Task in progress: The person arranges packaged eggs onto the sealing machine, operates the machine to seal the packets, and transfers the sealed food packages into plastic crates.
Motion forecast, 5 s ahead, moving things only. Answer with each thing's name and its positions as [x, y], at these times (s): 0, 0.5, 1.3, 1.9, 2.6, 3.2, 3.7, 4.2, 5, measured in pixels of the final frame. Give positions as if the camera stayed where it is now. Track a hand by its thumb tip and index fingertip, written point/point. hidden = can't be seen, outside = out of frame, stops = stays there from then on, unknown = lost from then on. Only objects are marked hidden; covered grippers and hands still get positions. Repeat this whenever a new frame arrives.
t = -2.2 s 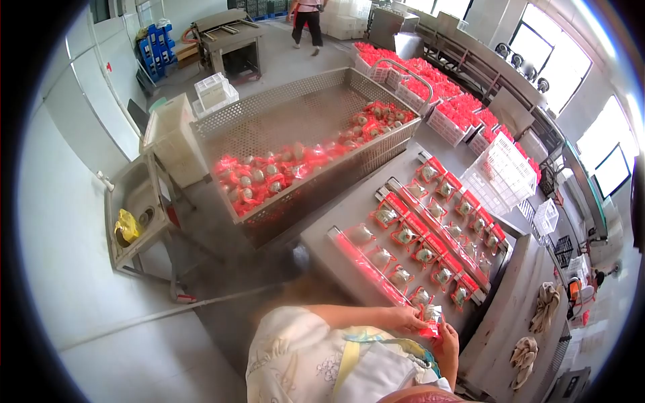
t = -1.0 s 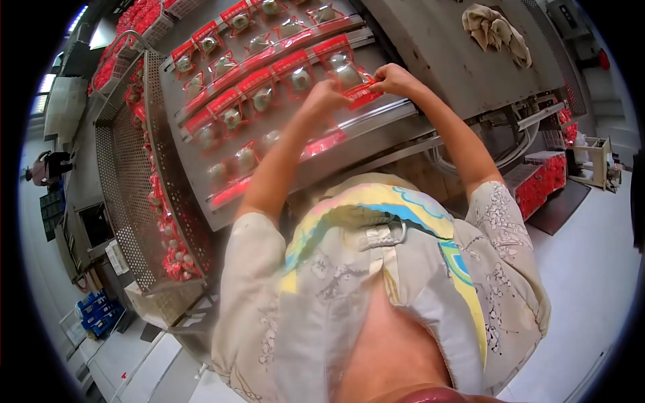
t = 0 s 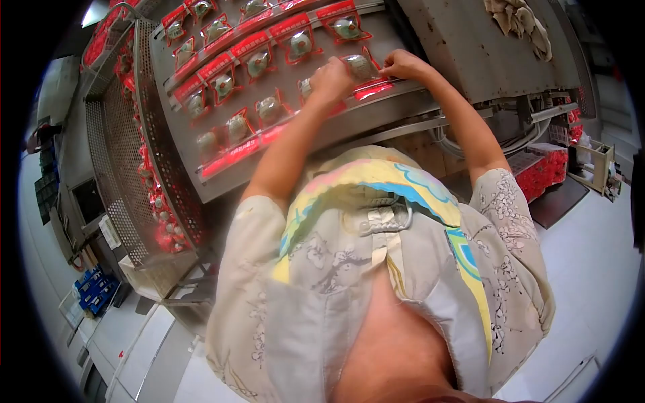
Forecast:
egg in red and clear packet: [362, 71] [364, 69] [384, 65] [392, 64] [400, 65] [395, 67] stops
egg in red and clear packet: hidden hidden hidden hidden hidden [465, 280] hidden hidden [312, 143]
left hand: [349, 79]/[336, 67] [373, 95]/[380, 88] [394, 97]/[410, 89] [410, 94]/[422, 86] [413, 94]/[425, 84] [414, 105]/[434, 90] [373, 166]/[376, 152] [434, 195]/[434, 179] [290, 120]/[307, 119]
right hand: [379, 73]/[389, 73] [381, 70]/[389, 69] [409, 72]/[404, 64] [406, 61]/[405, 59] [476, 248]/[475, 246] [468, 278]/[467, 281] [510, 268]/[514, 271] [524, 275]/[526, 276] [333, 129]/[334, 141]

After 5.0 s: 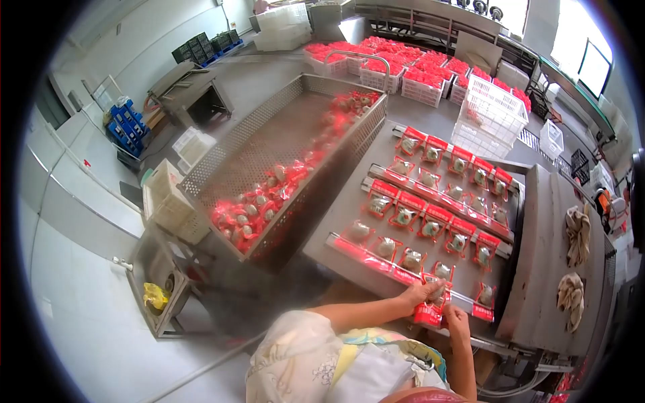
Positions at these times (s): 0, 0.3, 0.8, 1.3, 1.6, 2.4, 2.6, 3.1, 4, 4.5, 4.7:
egg in red and clear packet: [431, 301] [433, 287] [460, 273] [444, 280] [441, 284] [446, 294] [448, 294] [445, 289] [434, 288] [427, 288] [423, 291]
left hand: [442, 280]/[443, 287] [446, 268]/[446, 275] [456, 264]/[457, 272] [444, 283]/[444, 285] [437, 286]/[439, 288] [439, 298]/[443, 295] [441, 300]/[445, 298] [438, 296]/[441, 296] [427, 293]/[432, 297] [415, 296]/[425, 295] [409, 300]/[420, 300]
right hand: [447, 304]/[438, 311] [439, 289]/[431, 293] [469, 270]/[463, 271] [451, 283]/[445, 282] [449, 287]/[442, 284] [454, 295]/[448, 293] [455, 296]/[449, 293] [451, 292]/[445, 292] [446, 286]/[435, 286] [438, 286]/[427, 285] [436, 287]/[427, 288]

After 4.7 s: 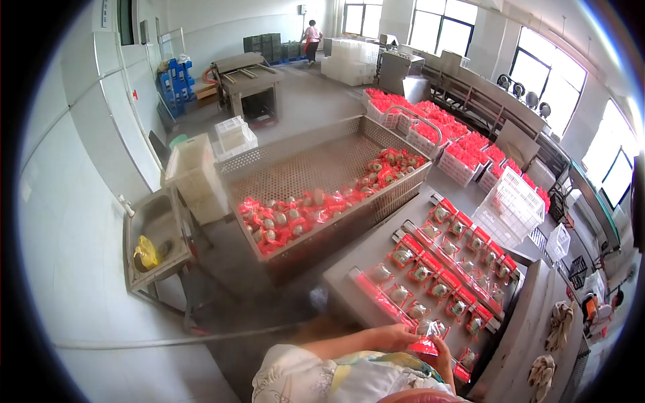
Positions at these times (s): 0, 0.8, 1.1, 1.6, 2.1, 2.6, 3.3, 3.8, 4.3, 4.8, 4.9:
egg in red and clear packet: [428, 335] [426, 338] [423, 337] [429, 337] [429, 338] [437, 335] [450, 324] [431, 294] [430, 286] [474, 319] [472, 327]
left hand: [421, 337]/[427, 341] [420, 337]/[425, 341] [423, 339]/[425, 343] [430, 339]/[433, 342] [427, 336]/[432, 342] [415, 115]/[387, 98] [425, 290]/[424, 287] [437, 330]/[440, 324] [442, 337]/[448, 330] [436, 345]/[443, 332] [429, 346]/[434, 334]
right hand: [436, 337]/[428, 336] [432, 339]/[424, 336] [430, 339]/[422, 335] [433, 341]/[426, 337] [435, 342]/[427, 338] [444, 340]/[438, 333] [459, 329]/[454, 322] [441, 296]/[434, 291] [442, 291]/[436, 287] [485, 327]/[482, 320] [479, 336]/[478, 329]

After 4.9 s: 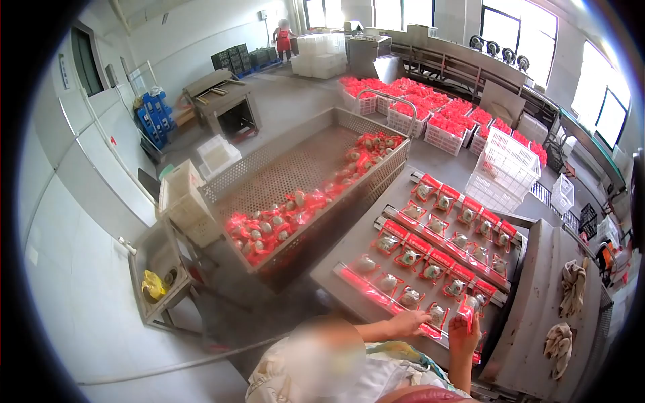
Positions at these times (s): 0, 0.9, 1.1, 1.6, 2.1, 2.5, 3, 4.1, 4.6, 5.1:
egg in red and clear packet: [468, 308] [458, 315] [458, 316] [456, 315] [453, 314] [450, 314] [449, 318] [465, 317] [460, 321] [459, 322]
left hand: [424, 334]/[429, 320] [423, 335]/[427, 323] [427, 334]/[430, 323] [425, 335]/[429, 324] [423, 335]/[428, 323] [421, 335]/[426, 323] [430, 314]/[432, 315] [455, 323]/[458, 311] stops
right hand: [476, 317]/[475, 310] [470, 322]/[468, 316] [471, 321]/[468, 317] [469, 320]/[465, 315] [465, 318]/[459, 314] [461, 318]/[456, 312] [459, 321]/[453, 314] [468, 331]/[468, 335] [461, 335]/[466, 335] [461, 338]/[466, 336]

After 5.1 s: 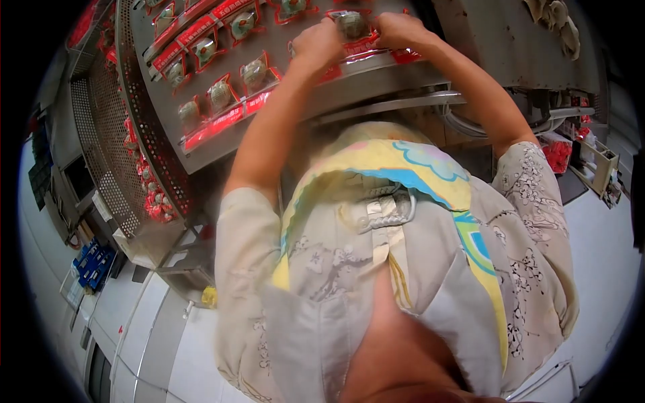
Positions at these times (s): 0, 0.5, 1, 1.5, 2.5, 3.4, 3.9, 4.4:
egg in red and clear packet: [353, 28] [356, 37] [355, 38] stops
left hand: [338, 42]/[325, 27] [337, 44]/[328, 34] [364, 71]/[378, 65] [370, 73]/[384, 64] [354, 76]/[361, 71] [318, 85]/[321, 81] [324, 82]/[323, 81] [326, 83]/[325, 82]
right hand: [375, 44]/[382, 36] [381, 40]/[385, 35] [408, 60]/[405, 56] [410, 59]/[408, 59] [420, 56]/[417, 53] [358, 78]/[346, 76] [356, 81]/[353, 74] outside

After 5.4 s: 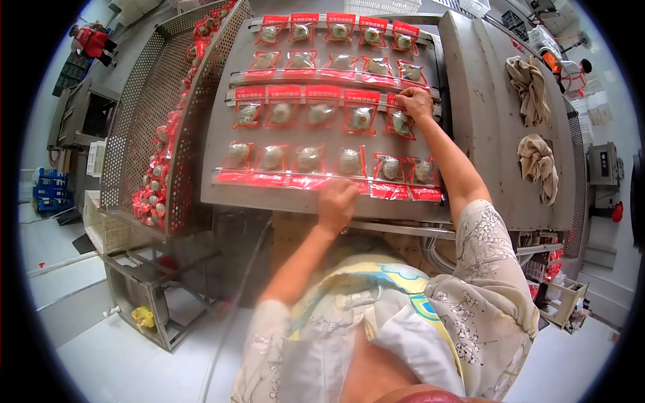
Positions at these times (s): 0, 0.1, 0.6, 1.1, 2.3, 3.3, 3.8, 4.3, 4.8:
steel sealing machine lid with handle: [514, 131] [514, 131] [514, 131] [514, 131] [515, 140] [504, 115] [511, 96] [472, 70] [351, 81]
left hand: [355, 193]/[356, 192] [355, 194]/[357, 191] [356, 200]/[357, 191] [311, 200]/[308, 190] [387, 264]/[378, 250] [516, 252]/[520, 245] [532, 272]/[534, 262] [507, 335]/[506, 312] [375, 322]/[326, 295]
right hand: [396, 99]/[401, 98] [397, 94]/[404, 90] [349, 127]/[349, 112] [364, 209]/[365, 201] [545, 262]/[549, 247] [553, 236]/[554, 230] [568, 243]/[572, 234] [569, 278]/[574, 271] [465, 286]/[479, 281]

